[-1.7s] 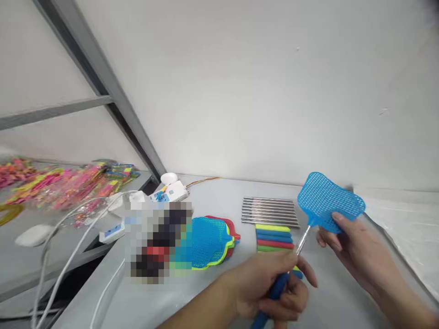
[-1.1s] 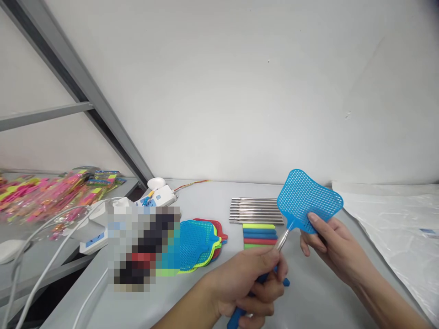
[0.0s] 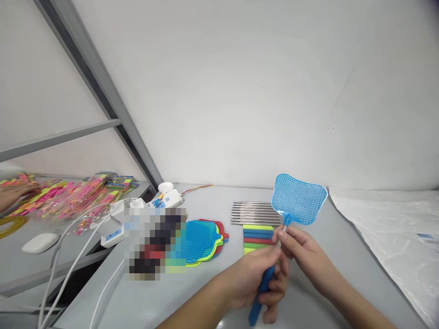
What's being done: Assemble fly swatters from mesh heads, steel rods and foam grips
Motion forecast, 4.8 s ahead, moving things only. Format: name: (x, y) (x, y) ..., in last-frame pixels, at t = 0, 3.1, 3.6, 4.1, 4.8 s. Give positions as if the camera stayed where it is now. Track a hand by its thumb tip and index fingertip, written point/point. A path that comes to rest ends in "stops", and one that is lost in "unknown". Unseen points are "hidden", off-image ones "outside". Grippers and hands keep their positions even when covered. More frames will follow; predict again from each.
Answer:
blue fly swatter: (283, 233) hidden hidden (348, 244) (345, 243)
left hand: (280, 246)/(288, 272) (200, 255)/(190, 226) (201, 256)/(190, 225) (197, 259)/(187, 229) (208, 249)/(199, 228)

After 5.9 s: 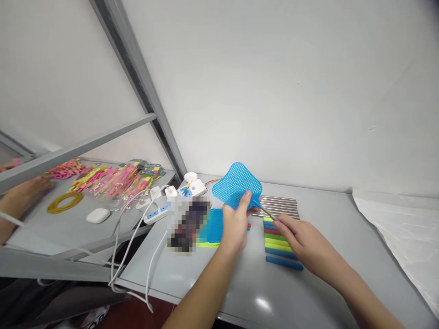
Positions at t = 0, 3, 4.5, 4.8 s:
blue fly swatter: (263, 210) (287, 207) (223, 213) (227, 220)
left hand: (250, 193)/(251, 193) (246, 236)/(232, 211) (214, 200)/(224, 211) (205, 193)/(216, 203)
right hand: (275, 223)/(281, 238) (288, 227)/(294, 239) (231, 226)/(240, 240) (245, 241)/(257, 257)

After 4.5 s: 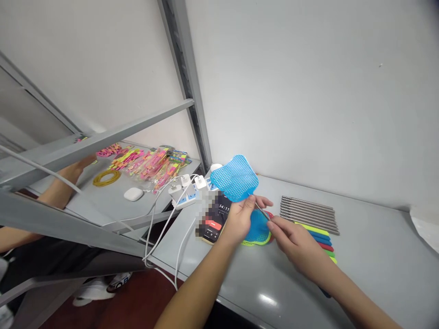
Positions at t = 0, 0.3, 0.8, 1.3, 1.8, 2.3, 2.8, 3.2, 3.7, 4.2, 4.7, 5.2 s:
blue fly swatter: (261, 210) (266, 218) (298, 208) (293, 203) (293, 192) (297, 188) (296, 187) (293, 190) (285, 178) (273, 164) (263, 165) (272, 174)
left hand: (253, 195)/(262, 208) (245, 186)/(255, 199) (293, 192)/(303, 214) (274, 160)/(281, 178) (313, 202)/(323, 223) (302, 173)/(311, 197) (281, 149)/(292, 172) (255, 128)/(271, 150) (323, 198)/(337, 220) (315, 181)/(331, 199) (284, 165)/(296, 183) (303, 187)/(324, 200)
right hand: (269, 225)/(278, 241) (285, 244)/(298, 265) (311, 237)/(324, 261) (332, 264)/(347, 290) (330, 253)/(340, 276) (350, 275)/(367, 302) (370, 302)/(379, 327) (396, 325)/outside (376, 296)/(390, 320) (378, 287)/(390, 305) (364, 280)/(374, 295) (349, 270)/(358, 287)

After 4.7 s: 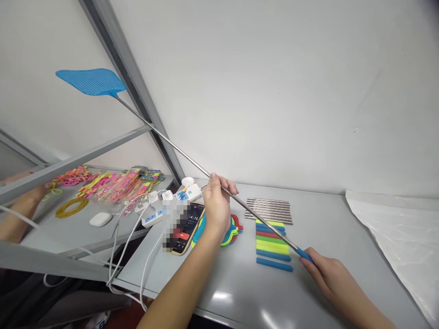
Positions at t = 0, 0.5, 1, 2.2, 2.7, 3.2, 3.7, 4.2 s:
blue fly swatter: (209, 176) (214, 183) (229, 185) (255, 215) (319, 226) (324, 226) (327, 227) (319, 223)
left hand: (214, 175)/(227, 188) (231, 190)/(250, 198) (248, 196)/(264, 200) (235, 192)/(238, 193) (280, 228)/(284, 220) (280, 232)/(286, 233) (277, 228)/(282, 230) (241, 215)/(246, 213)
right hand: (302, 261)/(311, 272) (286, 254)/(294, 267) (277, 241)/(284, 257) (274, 240)/(279, 255) (325, 249)/(324, 244) (330, 245)/(331, 251) (331, 245)/(332, 248) (317, 229)/(320, 229)

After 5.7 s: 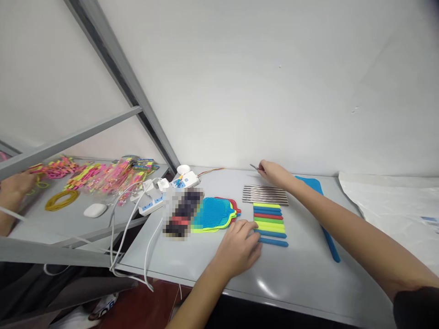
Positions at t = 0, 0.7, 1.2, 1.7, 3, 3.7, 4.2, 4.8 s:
steel rod: (259, 170) (336, 237) (344, 255) (350, 251) (312, 228) (275, 241) (295, 242) (309, 229)
blue foam grip: (272, 241) (272, 247) (277, 249) (276, 248) (266, 257) (242, 270) (253, 268) (271, 250)
left hand: (258, 244)/(261, 241) (265, 254)/(268, 252) (294, 258)/(294, 255) (296, 257)/(296, 251) (234, 228)/(266, 236) (204, 223)/(227, 244) (217, 222)/(243, 238) (251, 239)/(263, 257)
right hand: (259, 171)/(259, 170) (334, 219)/(326, 229) (347, 238)/(340, 252) (363, 230)/(348, 250) (313, 208)/(316, 237) (264, 225)/(271, 261) (283, 227)/(286, 263) (307, 208)/(308, 237)

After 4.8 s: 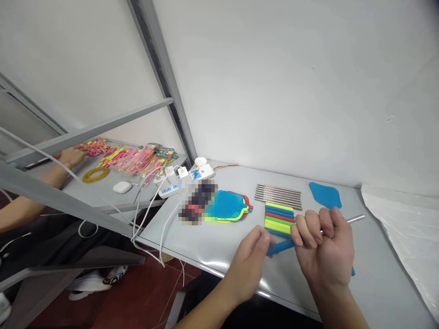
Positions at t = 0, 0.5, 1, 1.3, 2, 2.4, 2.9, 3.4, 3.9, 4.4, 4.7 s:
steel rod: (329, 228) (310, 224) (301, 219) (275, 231) (305, 239) (303, 252) (299, 248) (254, 232) (188, 223) (204, 220) (206, 217)
blue foam grip: (282, 246) (278, 252) (275, 241) (264, 245) (264, 248) (256, 256) (255, 258) (249, 253) (192, 255) (205, 252) (208, 249)
blue mesh swatter head: (226, 205) (226, 205) (226, 205) (226, 205) (226, 205) (226, 205) (226, 205) (226, 205) (220, 207) (225, 206) (234, 190)
left hand: (267, 230)/(276, 249) (272, 264)/(267, 274) (255, 241)/(259, 240) (267, 251)/(269, 244) (234, 207)/(258, 224) (225, 207)/(252, 225) (225, 208)/(252, 233) (249, 240)/(256, 253) (185, 228)/(197, 245) (204, 224)/(215, 229) (207, 220)/(218, 227)
right hand: (329, 207)/(327, 236) (312, 202)/(311, 227) (296, 202)/(298, 228) (266, 216)/(269, 240) (319, 205)/(316, 237) (325, 223)/(311, 265) (315, 219)/(304, 258) (260, 198)/(254, 220) (215, 219)/(216, 205) (225, 219)/(218, 213) (239, 198)/(234, 192)

